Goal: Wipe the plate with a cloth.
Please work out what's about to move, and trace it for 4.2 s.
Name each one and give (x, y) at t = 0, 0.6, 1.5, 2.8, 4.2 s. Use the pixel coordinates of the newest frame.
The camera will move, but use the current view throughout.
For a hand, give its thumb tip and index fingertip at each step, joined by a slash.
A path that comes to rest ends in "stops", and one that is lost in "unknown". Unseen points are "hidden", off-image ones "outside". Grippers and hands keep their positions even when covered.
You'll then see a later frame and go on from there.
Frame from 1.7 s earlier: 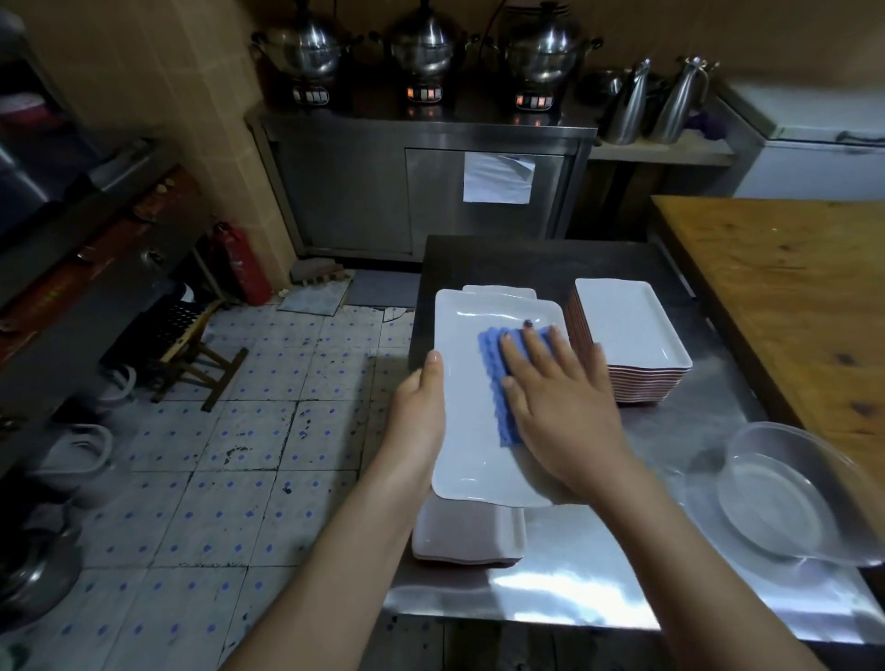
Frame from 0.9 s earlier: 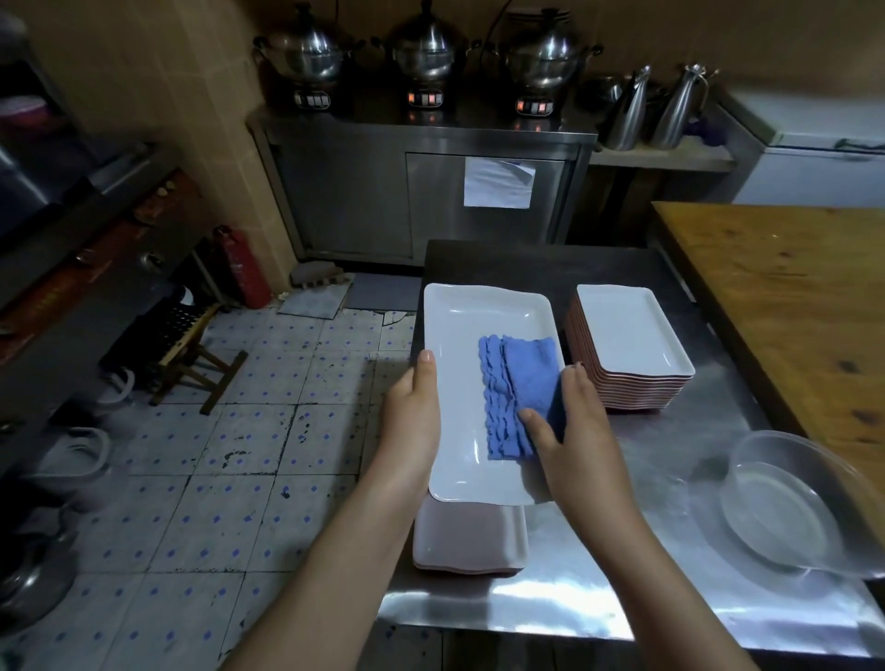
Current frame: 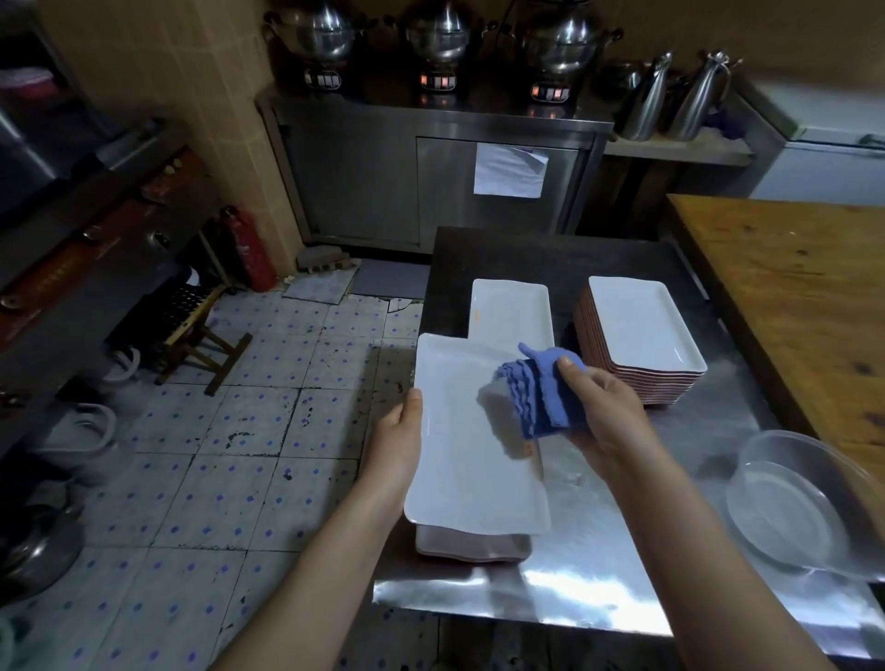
blue cloth: (542, 392) (528, 425) (539, 416) (597, 328) (499, 323)
white rectangular plate: (474, 434) (471, 479) (470, 508) stops
white rectangular plate: (510, 315) (510, 315) (510, 315) (573, 201) (522, 418)
left hand: (415, 386)/(441, 405) (420, 442)/(436, 450) (437, 395)/(424, 414) (471, 302)/(466, 310) (452, 359)/(478, 366)
right hand: (555, 361)/(550, 375) (529, 412)/(524, 406) (543, 392)/(537, 401) (593, 309)/(601, 317) (498, 326)/(491, 279)

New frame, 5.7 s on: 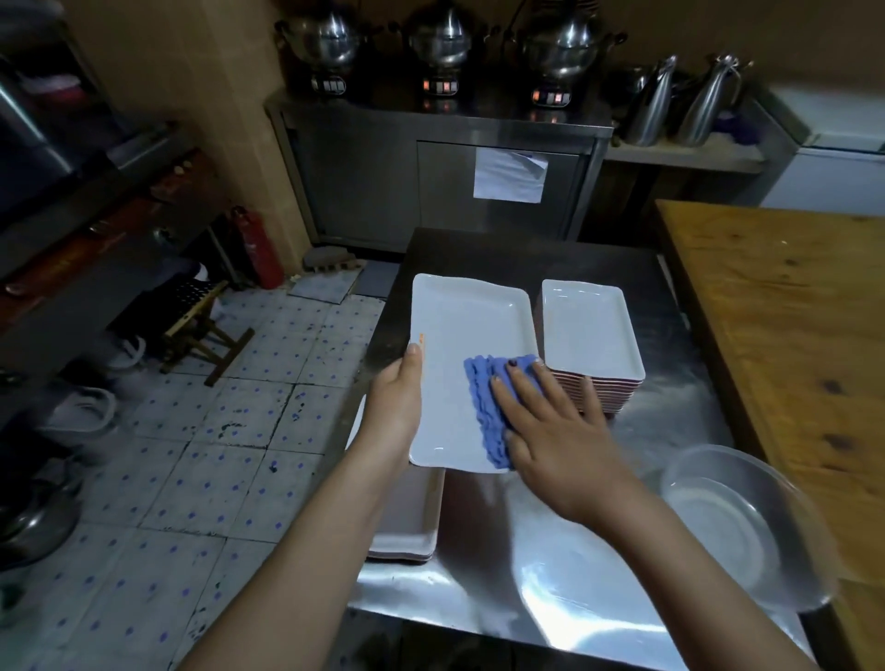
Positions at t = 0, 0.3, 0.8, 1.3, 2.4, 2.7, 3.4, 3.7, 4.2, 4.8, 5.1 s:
blue cloth: (494, 401) (517, 368) (434, 416) (438, 420) (489, 361) (478, 387) (495, 414) (497, 394) (468, 395) (441, 424) (437, 432)
white rectangular plate: (473, 372) (486, 387) (475, 362) (472, 367) (477, 392) (467, 396) (457, 389) (462, 413) (415, 437) (405, 474) (416, 476)
left hand: (414, 340)/(444, 360) (426, 351)/(452, 367) (403, 335)/(428, 350) (398, 340)/(426, 353) (421, 354)/(447, 367) (411, 360)/(438, 375) (398, 355)/(425, 374) (404, 379)/(428, 402) (346, 405)/(369, 422) (334, 439)/(353, 443) (344, 436)/(342, 456)
right hand: (520, 428)/(495, 358) (522, 384)/(524, 328) (418, 450)/(402, 411) (436, 445)/(435, 442) (488, 369)/(489, 334) (480, 397)/(482, 354) (492, 420)/(496, 380) (501, 399)/(502, 367) (473, 382)/(470, 358) (447, 412)/(448, 389) (444, 420)/(445, 398)

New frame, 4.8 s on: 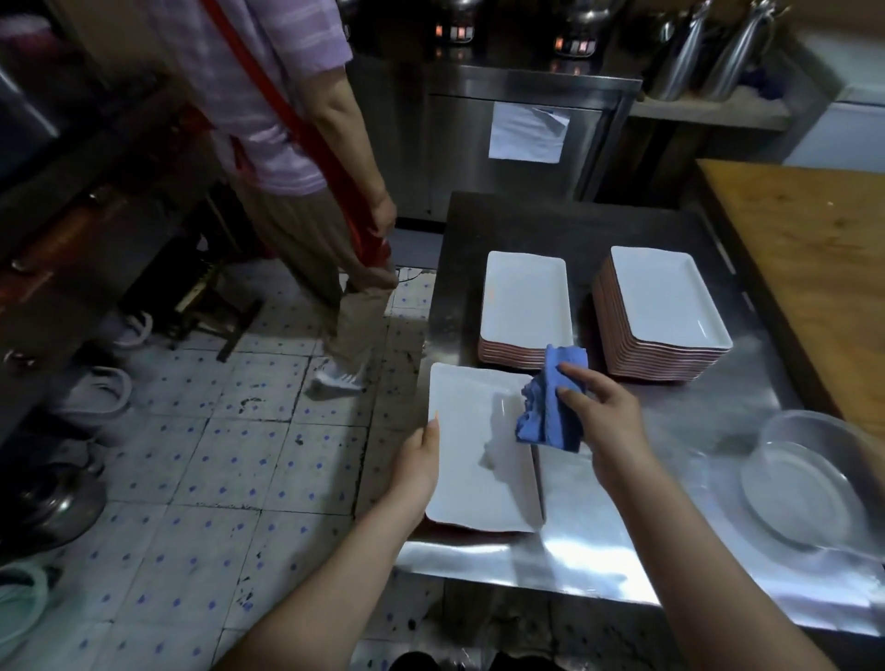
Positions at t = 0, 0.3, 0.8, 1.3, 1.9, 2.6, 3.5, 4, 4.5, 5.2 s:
blue cloth: (553, 400) (547, 407) (538, 408) (565, 325) (587, 304) (623, 296) (494, 387) (594, 340) (634, 308) (637, 374)
white rectangular plate: (483, 447) (492, 448) (491, 449) (487, 466) stops
white rectangular plate: (526, 299) (526, 299) (526, 299) (526, 299) (526, 290) (527, 287) (547, 355) (583, 349) (639, 361) (646, 340)
left hand: (433, 417)/(443, 420) (439, 414)/(435, 433) (447, 420)/(428, 438) (478, 300)/(469, 311) (482, 280)/(483, 286) (484, 263)/(480, 272) (479, 306)/(501, 312) (524, 297)/(544, 312) (567, 314)/(595, 333) (574, 299)/(594, 310)
right hand: (558, 387)/(558, 364) (554, 395)/(553, 373) (544, 397)/(544, 377) (569, 317)/(570, 298) (588, 297)/(588, 280) (631, 286)/(633, 266) (500, 380)/(485, 312) (605, 327)/(607, 278) (645, 305)/(645, 261) (643, 385)/(630, 335)

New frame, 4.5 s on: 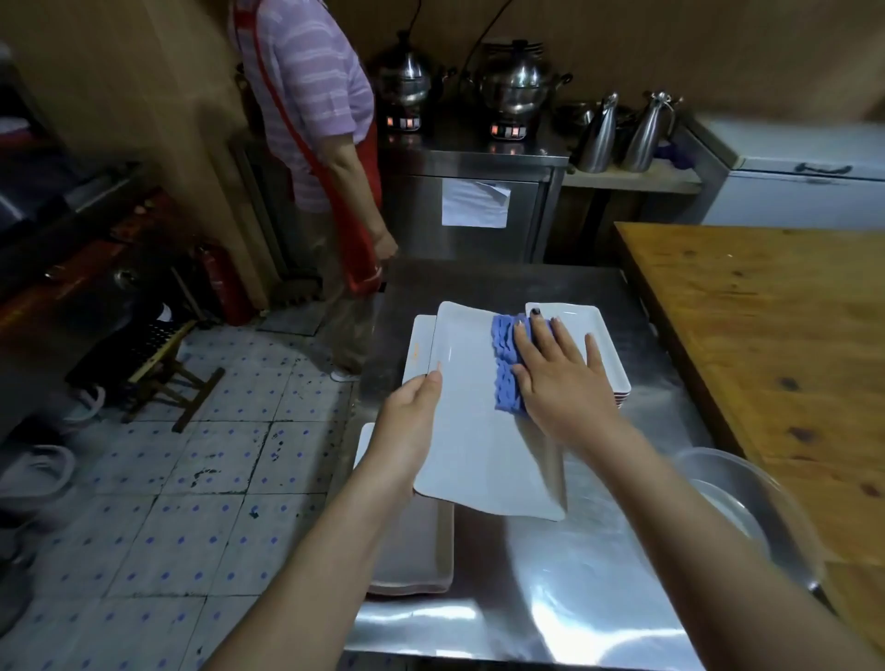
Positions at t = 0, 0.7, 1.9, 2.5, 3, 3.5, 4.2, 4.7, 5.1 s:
blue cloth: (513, 360) (511, 422) (488, 409) (511, 410) (508, 418) (514, 434) (458, 442) (430, 465) (435, 475)
white rectangular plate: (489, 410) (489, 389) (507, 413) (491, 403) (488, 402) (496, 405) (440, 415) (406, 479) (416, 504)
left hand: (437, 370)/(462, 386) (441, 355)/(463, 364) (456, 384)/(480, 386) (445, 368)/(470, 386) (444, 370)/(467, 381) (454, 376)/(474, 380) (384, 387)/(409, 394) (335, 443)/(355, 450) (342, 469)/(354, 484)
right hand: (519, 357)/(521, 317) (505, 432)/(511, 385) (500, 428)/(482, 366) (518, 440)/(518, 378) (515, 441)/(511, 396) (520, 435)/(517, 392) (459, 422)/(468, 433) (436, 435)/(436, 450) (431, 445)/(434, 455)

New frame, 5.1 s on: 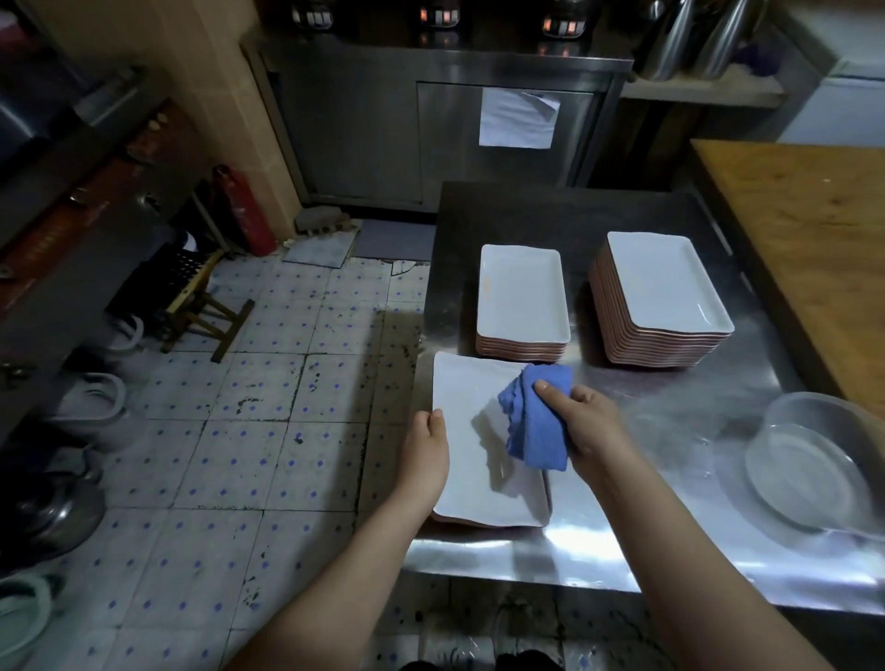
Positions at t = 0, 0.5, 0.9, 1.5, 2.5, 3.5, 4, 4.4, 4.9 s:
blue cloth: (535, 416) (534, 419) (544, 394) (586, 314) (534, 355) (545, 410) (578, 357) (579, 320) (553, 395)
white rectangular plate: (488, 440) (492, 442) (484, 481) stops
white rectangular plate: (523, 295) (523, 295) (523, 295) (544, 263) (581, 311) (641, 383) (609, 393) (621, 401) (559, 386)
left hand: (433, 407)/(444, 422) (445, 408)/(433, 418) (454, 345)/(433, 358) (483, 287)/(478, 296) (497, 304)/(531, 318) (509, 324)/(539, 334) (496, 323)/(529, 348) (510, 327)/(545, 351) (468, 315)/(503, 333)
right hand: (531, 385)/(534, 396) (534, 385)/(531, 395) (545, 354)/(541, 367) (584, 285)/(586, 298) (528, 326)/(532, 308) (566, 405)/(533, 321) (589, 333)/(598, 281) (582, 302)/(612, 250) (573, 393)/(571, 311)

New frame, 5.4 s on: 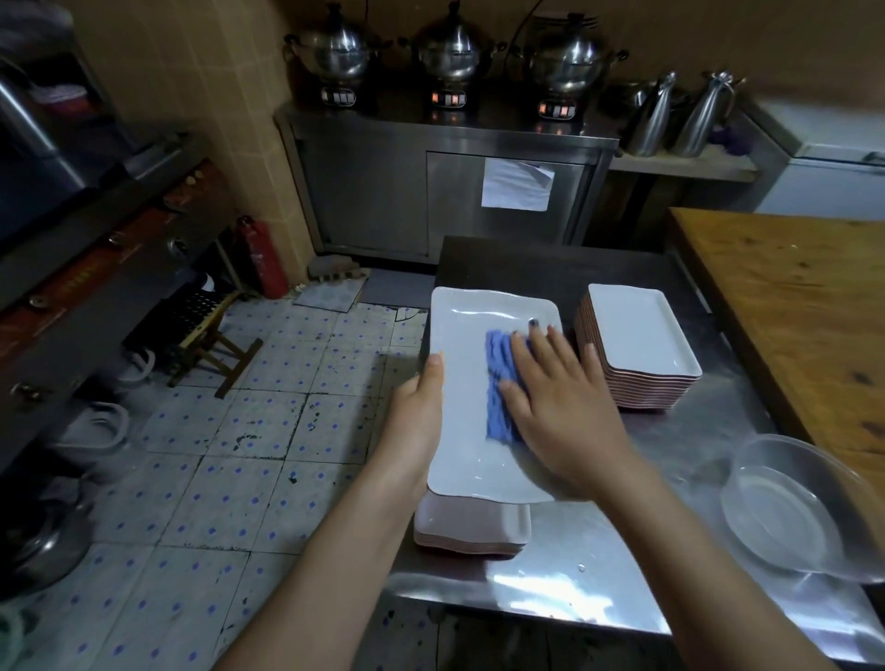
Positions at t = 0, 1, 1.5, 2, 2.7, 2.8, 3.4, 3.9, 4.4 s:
blue cloth: (507, 382) (519, 391) (511, 424) (514, 398) (503, 406) (504, 411) (546, 417) (531, 429) (516, 434)
white rectangular plate: (498, 396) (492, 399) (484, 399) (486, 392) (488, 396) (487, 401) (468, 449) (472, 465) (473, 463)
left hand: (437, 349)/(469, 372) (433, 352)/(462, 383) (427, 356)/(457, 381) (425, 352)/(455, 370) (436, 362)/(463, 375) (433, 367)/(454, 376) (421, 411)/(440, 422) (422, 426)/(423, 449) (436, 438)/(411, 458)
right hand: (506, 369)/(518, 318) (526, 386)/(534, 335) (517, 436)/(518, 369) (529, 405)/(541, 367) (506, 401)/(520, 404) (510, 403)/(526, 401) (553, 387)/(545, 399) (534, 400)/(530, 410) (517, 406)/(516, 417)

